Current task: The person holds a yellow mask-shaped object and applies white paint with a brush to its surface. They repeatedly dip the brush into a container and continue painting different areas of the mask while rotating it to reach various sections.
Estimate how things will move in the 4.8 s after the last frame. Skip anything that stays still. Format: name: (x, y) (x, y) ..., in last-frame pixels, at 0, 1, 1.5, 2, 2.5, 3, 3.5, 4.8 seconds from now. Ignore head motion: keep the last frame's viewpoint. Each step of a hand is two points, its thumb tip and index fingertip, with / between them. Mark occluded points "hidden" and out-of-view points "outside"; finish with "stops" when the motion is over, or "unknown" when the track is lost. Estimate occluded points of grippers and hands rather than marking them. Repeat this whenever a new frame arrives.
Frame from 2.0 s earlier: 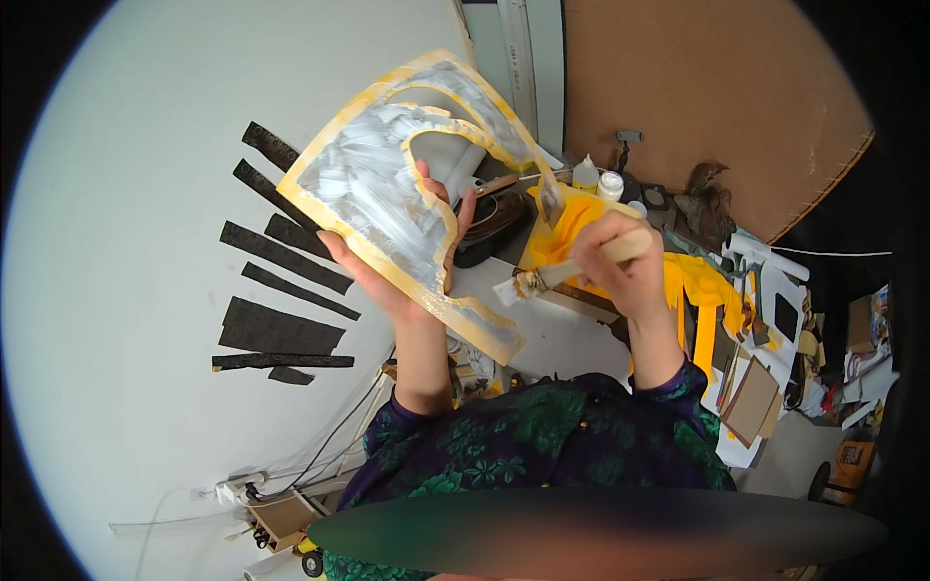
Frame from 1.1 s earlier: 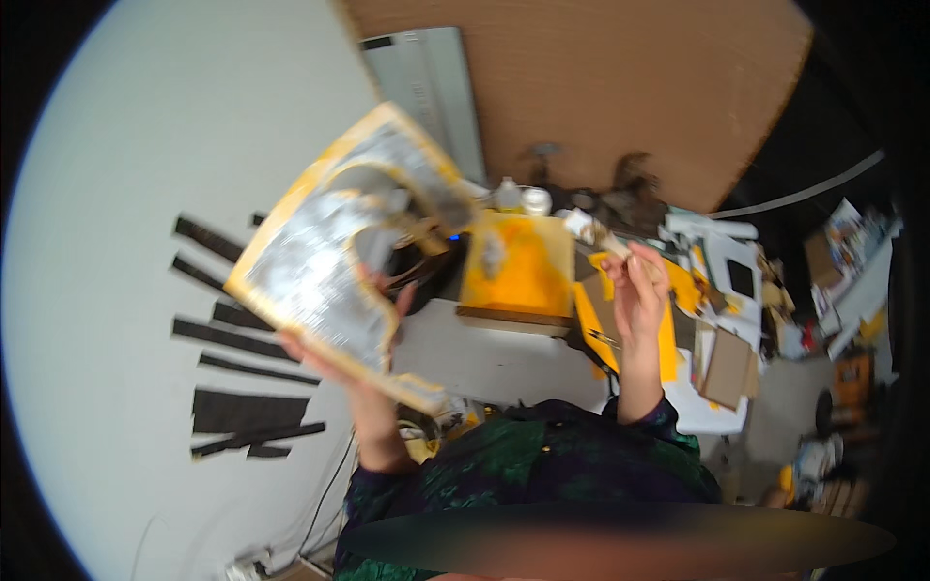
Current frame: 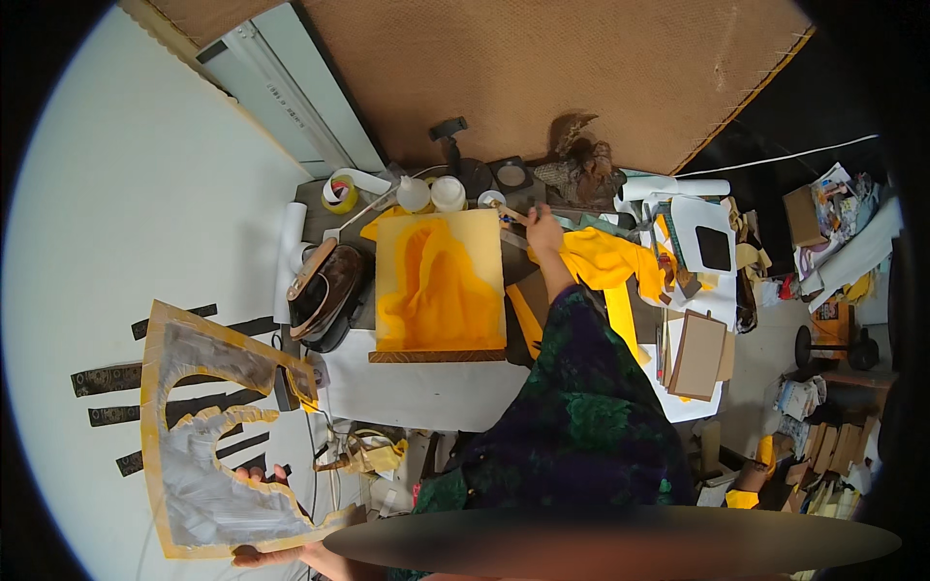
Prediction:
yellow cut-out sheet: (221, 436) (244, 399) (327, 298) (344, 258) (374, 196) (433, 201) (438, 232) (446, 257)
left hand: (235, 531)/(238, 444) (257, 515)/(241, 408) (433, 390)/(379, 363) (463, 354)/(394, 338) (391, 374)/(351, 355) (357, 282)/(319, 251) (371, 278)/(364, 265) (384, 296)/(385, 292)
right hand: (530, 211)/(539, 209) (608, 374)/(611, 371) (631, 397)/(628, 409) (392, 318)/(478, 249) (436, 201)/(479, 114) (461, 178)/(450, 115) (457, 212)/(444, 158) (462, 242)/(449, 196)

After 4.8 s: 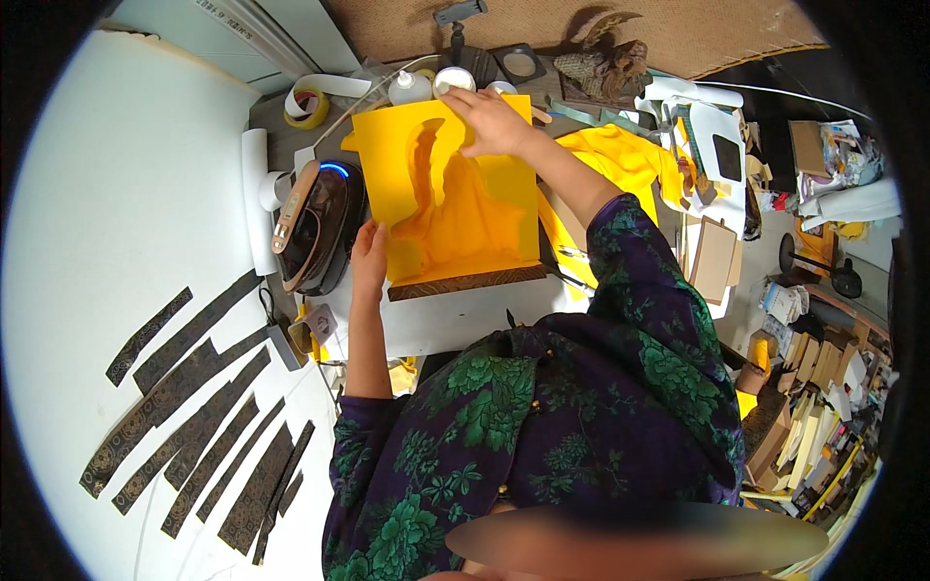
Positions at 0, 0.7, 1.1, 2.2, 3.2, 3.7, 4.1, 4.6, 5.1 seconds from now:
left hand: (381, 226)/(379, 219) (385, 227)/(382, 223) (388, 226)/(384, 222) (393, 233)/(384, 222) (387, 250)/(374, 237) (371, 263)/(361, 251) (383, 260)/(371, 248) stops
right hand: (465, 148)/(443, 97) (465, 152)/(440, 100) (465, 153)/(443, 103) (464, 159)/(444, 109) (550, 164)/(551, 126) (538, 113)/(553, 78) (508, 90)/(506, 67) (490, 102)/(469, 79) (506, 95)/(489, 76)

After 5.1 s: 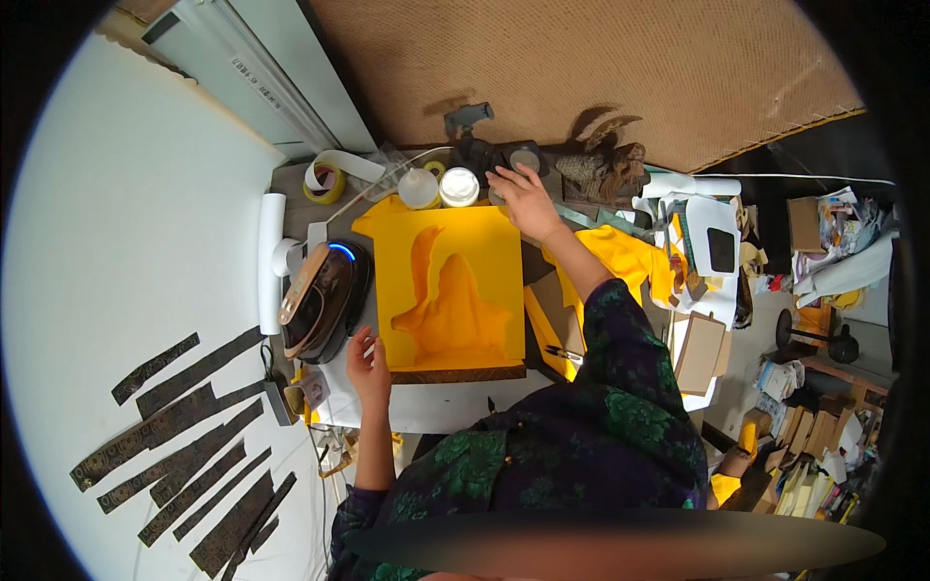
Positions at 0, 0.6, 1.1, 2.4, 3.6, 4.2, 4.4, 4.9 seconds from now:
pale yellow backing paper with tape: hidden hidden hidden (635, 354) (677, 429) (676, 430) (677, 424) (678, 422)
left hand: (378, 341)/(368, 328) (376, 347)/(368, 336) (372, 384)/(364, 375) (567, 404)/(563, 412) (672, 429)/(681, 416) stops
right hand: (509, 196)/(495, 176) (486, 168)/(481, 157) (569, 238)/(575, 222) (646, 355)/(661, 339) (677, 449)/(692, 437) (677, 445)/(684, 448) (679, 440)/(686, 429) (672, 446)/(686, 440)

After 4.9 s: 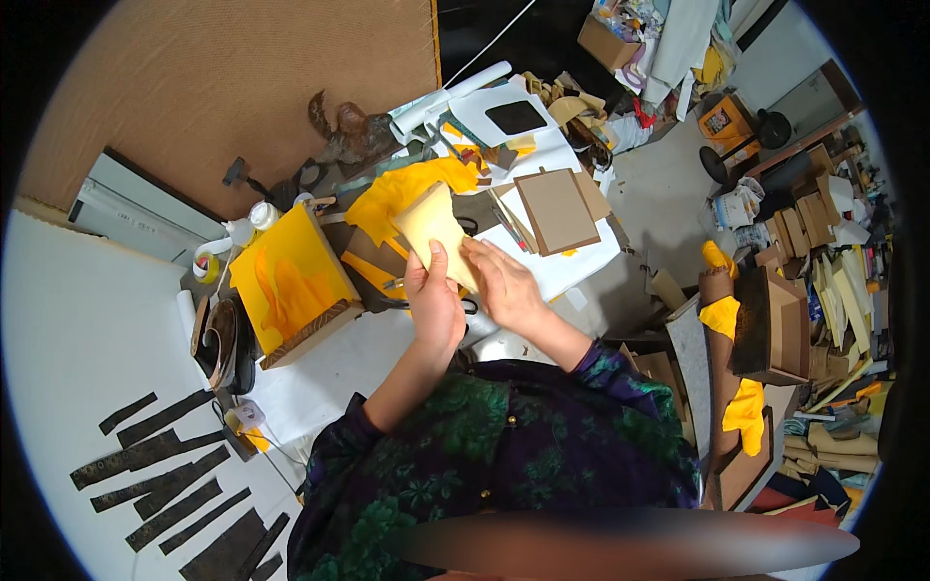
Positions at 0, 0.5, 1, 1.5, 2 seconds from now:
pale yellow backing paper with tape: (436, 235) (439, 241) (448, 251) (456, 249) (496, 254)
left hand: (429, 241)/(435, 225) (424, 242)/(431, 225) (434, 249)/(444, 235) (443, 244)/(450, 233) (495, 248)/(493, 246)
right hand: (481, 269)/(472, 247) (516, 256)/(508, 226) (502, 259)/(500, 249) (540, 240)/(533, 236) (617, 307)/(614, 301)

